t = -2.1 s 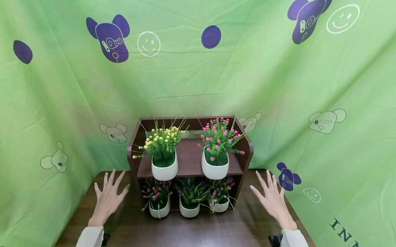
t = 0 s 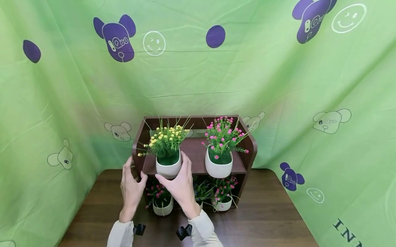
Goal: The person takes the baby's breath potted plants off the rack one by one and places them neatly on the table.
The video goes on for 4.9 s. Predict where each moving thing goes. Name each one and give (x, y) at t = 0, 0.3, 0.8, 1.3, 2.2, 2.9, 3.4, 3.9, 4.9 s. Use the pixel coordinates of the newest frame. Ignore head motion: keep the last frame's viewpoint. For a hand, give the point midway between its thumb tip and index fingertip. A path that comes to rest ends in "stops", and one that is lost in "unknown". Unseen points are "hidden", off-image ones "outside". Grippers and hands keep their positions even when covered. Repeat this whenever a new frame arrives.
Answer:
yellow baby's breath plant in white pot: (168, 153) (168, 153) (168, 153) (176, 161) (196, 195) (227, 207) (249, 216) (268, 215) (280, 215)
right hand: (180, 162) (180, 161) (180, 161) (188, 171) (209, 207) unknown

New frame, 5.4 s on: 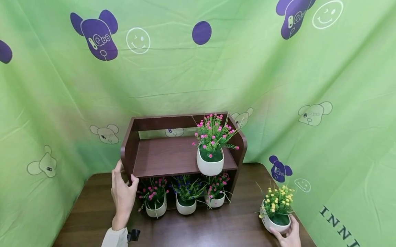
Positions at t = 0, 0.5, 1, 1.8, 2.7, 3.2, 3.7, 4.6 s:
yellow baby's breath plant in white pot: (277, 211) (281, 211) (284, 213) stops

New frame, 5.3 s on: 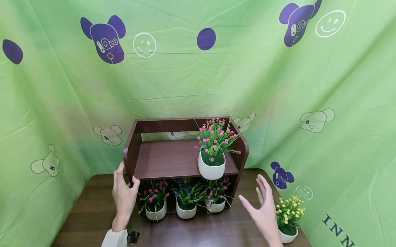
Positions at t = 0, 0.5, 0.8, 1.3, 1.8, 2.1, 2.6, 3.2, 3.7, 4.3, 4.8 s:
pink baby's breath plant in white pot: (213, 151) (213, 151) (213, 151) (213, 151) (213, 151) (213, 151) (214, 150) (215, 152) (218, 155) (227, 164) (237, 177)
right hand: (261, 184) (252, 173) (248, 167) (238, 167) (229, 166) (225, 161) (225, 161) (225, 163) (228, 166) (237, 177) (248, 189)

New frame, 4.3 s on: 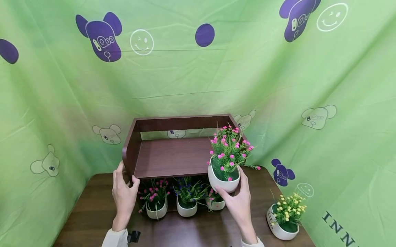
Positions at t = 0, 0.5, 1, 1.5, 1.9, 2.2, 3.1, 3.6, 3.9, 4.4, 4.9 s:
pink baby's breath plant in white pot: (227, 163) (237, 175) (248, 184) (251, 189) (250, 194) (249, 196) (246, 202) (246, 204) (246, 205) (246, 206) (246, 208)
right hand: (237, 175) (249, 188) (258, 197) (263, 203) (263, 207) (261, 209) (258, 215) (258, 217) (258, 218) (258, 220) (258, 222)

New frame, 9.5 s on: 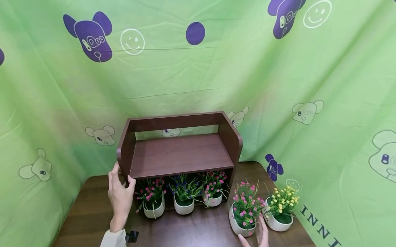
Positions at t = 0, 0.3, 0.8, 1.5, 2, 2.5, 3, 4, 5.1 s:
right hand: (262, 225) (266, 224) (263, 216) (253, 206) (239, 205) (234, 206) (219, 210) (220, 207) (226, 195)

